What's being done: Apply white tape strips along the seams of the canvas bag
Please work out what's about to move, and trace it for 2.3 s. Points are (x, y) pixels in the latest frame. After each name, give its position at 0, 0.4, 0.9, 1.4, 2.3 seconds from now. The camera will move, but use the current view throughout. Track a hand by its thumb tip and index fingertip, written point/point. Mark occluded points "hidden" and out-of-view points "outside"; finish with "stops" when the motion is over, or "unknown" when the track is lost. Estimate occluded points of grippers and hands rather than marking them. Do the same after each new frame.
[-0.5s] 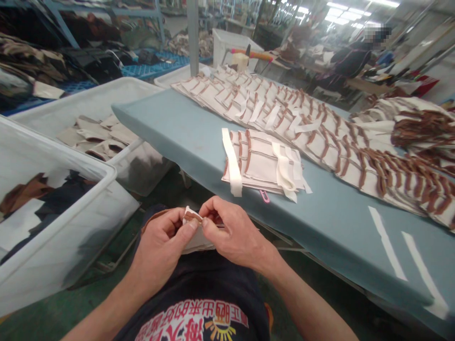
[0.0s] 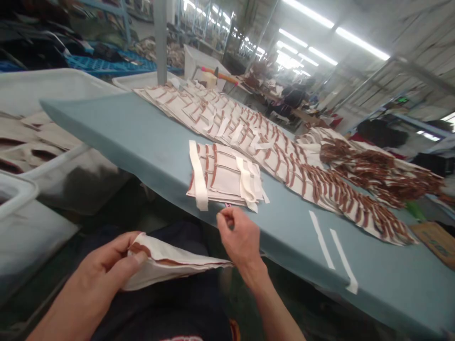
cream canvas bag with brown lining: (149, 270) (155, 266) (161, 261) (172, 251) (161, 252)
pink thread snips: (227, 206) (228, 204) (237, 212) (247, 232) (132, 327)
right hand: (215, 216)/(216, 218) (228, 208)/(229, 210) (238, 216)/(240, 218) (246, 232)/(240, 238) (118, 293)/(94, 325)

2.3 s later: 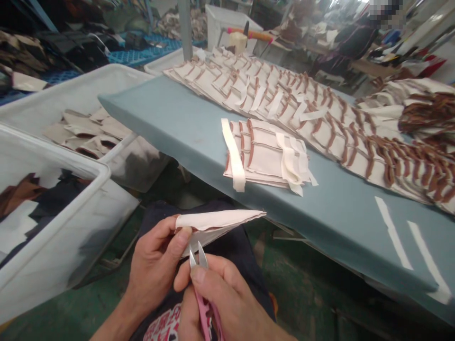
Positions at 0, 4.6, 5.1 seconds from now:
white tape strip: (244, 94) (238, 89) (232, 65)
right hand: (184, 260)/(166, 279) (241, 84)/(247, 89) (232, 70)/(232, 75)

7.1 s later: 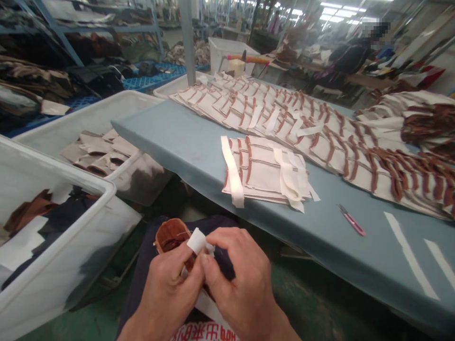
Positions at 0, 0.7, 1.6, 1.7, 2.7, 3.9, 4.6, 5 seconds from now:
cream canvas bag with brown lining: (188, 265) (194, 274) (178, 272) (179, 273) (176, 275) (174, 277) (175, 276) (174, 272)
white tape strip: (200, 248) (215, 284) (201, 250) (202, 254) (204, 262) (200, 262) (199, 260) (196, 260)
left hand: (197, 252)/(200, 269) (201, 266)/(212, 263) (191, 260)/(175, 282) (188, 256)/(181, 279) (186, 252)/(171, 282) (183, 246)/(171, 277) (183, 247)/(172, 277) (184, 262)/(189, 274)
right hand: (211, 249)/(204, 248) (197, 246)/(194, 244) (196, 241)/(202, 256) (196, 247)/(202, 259) (191, 258)/(198, 265) (187, 256)/(194, 263) (185, 253)/(192, 260) (184, 252)/(191, 260)

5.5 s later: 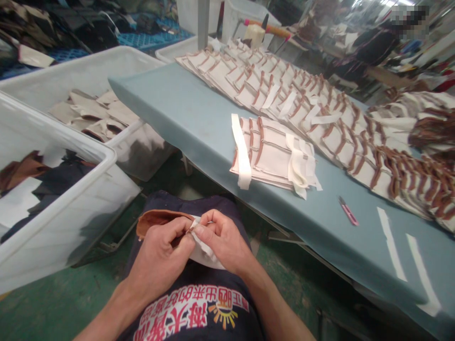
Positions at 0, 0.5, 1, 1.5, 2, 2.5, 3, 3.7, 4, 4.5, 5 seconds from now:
cream canvas bag with brown lining: (186, 242) (182, 230) (199, 250) (198, 258) (188, 265) (189, 257) (194, 260) (191, 253) (209, 246) (207, 260) (218, 270)
white tape strip: (204, 244) (204, 240) (213, 263) (220, 288) (211, 311) (203, 299) (203, 306) (215, 307) (222, 309) (220, 307) (216, 310)
left hand: (189, 234)/(195, 248) (193, 221)/(200, 236) (199, 233)/(201, 254) (200, 241)/(198, 264) (197, 251)/(197, 275) (187, 237)/(189, 253) (184, 251)/(205, 262) (187, 230)/(196, 250) (207, 237)/(183, 265) (200, 240)/(182, 263) (227, 250)/(178, 258)
right hand: (189, 229)/(200, 231) (198, 213)/(203, 223) (203, 227)/(216, 236) (223, 213)/(225, 243) (183, 256)/(210, 248) (193, 243)/(216, 247) (192, 272)/(203, 254) (201, 248)/(219, 255) (212, 248)/(217, 259) (213, 249)/(209, 261) (206, 264)/(226, 266)

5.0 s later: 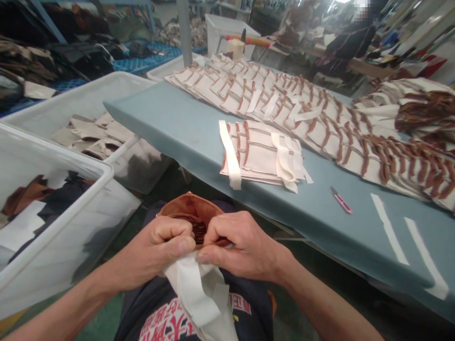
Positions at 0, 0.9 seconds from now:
white tape strip: (197, 296) (210, 310)
left hand: (202, 239)/(166, 255) (204, 273)/(162, 294)
right hand: (187, 255)/(210, 258) (198, 289)/(220, 263)

